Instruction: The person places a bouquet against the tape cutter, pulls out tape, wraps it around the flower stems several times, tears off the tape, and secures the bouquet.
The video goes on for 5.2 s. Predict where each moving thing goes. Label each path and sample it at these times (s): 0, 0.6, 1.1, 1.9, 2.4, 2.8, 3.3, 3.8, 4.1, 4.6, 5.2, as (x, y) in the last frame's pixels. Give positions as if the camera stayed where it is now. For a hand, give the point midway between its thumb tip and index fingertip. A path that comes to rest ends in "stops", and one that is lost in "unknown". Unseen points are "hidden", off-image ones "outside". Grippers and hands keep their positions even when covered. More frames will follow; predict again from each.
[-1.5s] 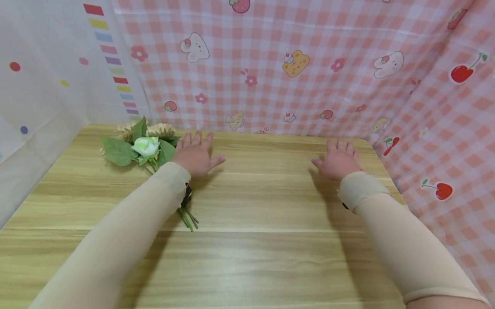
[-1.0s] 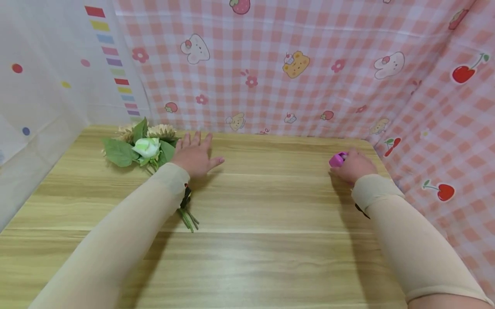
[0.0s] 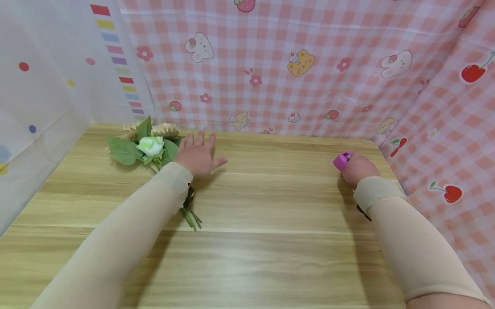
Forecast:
pink tape dispenser: (343, 160) (311, 159) (269, 171) (240, 188) (240, 188) (245, 188) stops
right hand: (342, 166) (311, 159) (270, 167) (241, 183) (240, 183) (247, 181) (256, 182) (261, 182) (263, 183) (266, 184) unknown

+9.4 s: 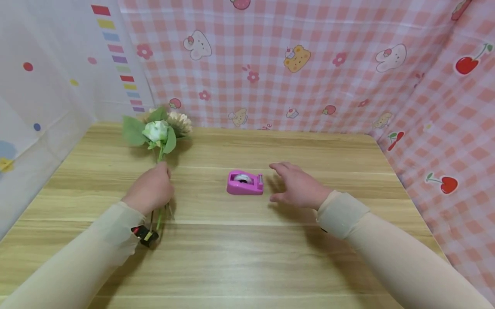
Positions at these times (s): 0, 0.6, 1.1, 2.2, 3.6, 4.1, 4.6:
artificial flower bouquet: (161, 146) (195, 134) (231, 132) (280, 146) (284, 165) (287, 166) (290, 162)
left hand: (170, 181) (190, 157) (222, 164) (265, 177) (262, 194) (263, 203) (266, 199)
right hand: (267, 180) (271, 179) (276, 179) (281, 179) (283, 207) (282, 206) (278, 193)

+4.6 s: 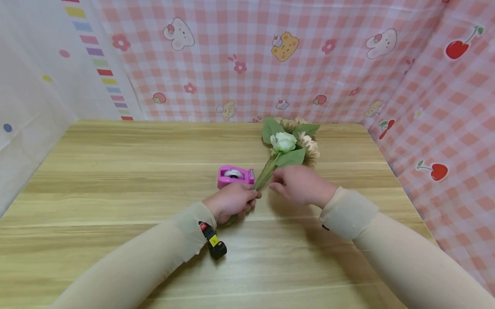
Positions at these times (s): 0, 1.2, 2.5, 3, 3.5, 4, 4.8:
right hand: (270, 187) (244, 174) (246, 172) (246, 172) (248, 172) (251, 169) (254, 168)

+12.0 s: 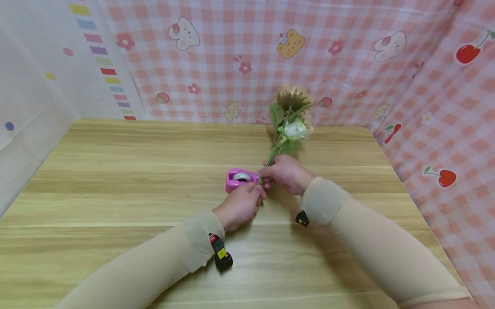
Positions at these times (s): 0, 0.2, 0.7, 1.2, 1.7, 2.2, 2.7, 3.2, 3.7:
left hand: (262, 191) (262, 192) (249, 188) (247, 178) (246, 180) unknown

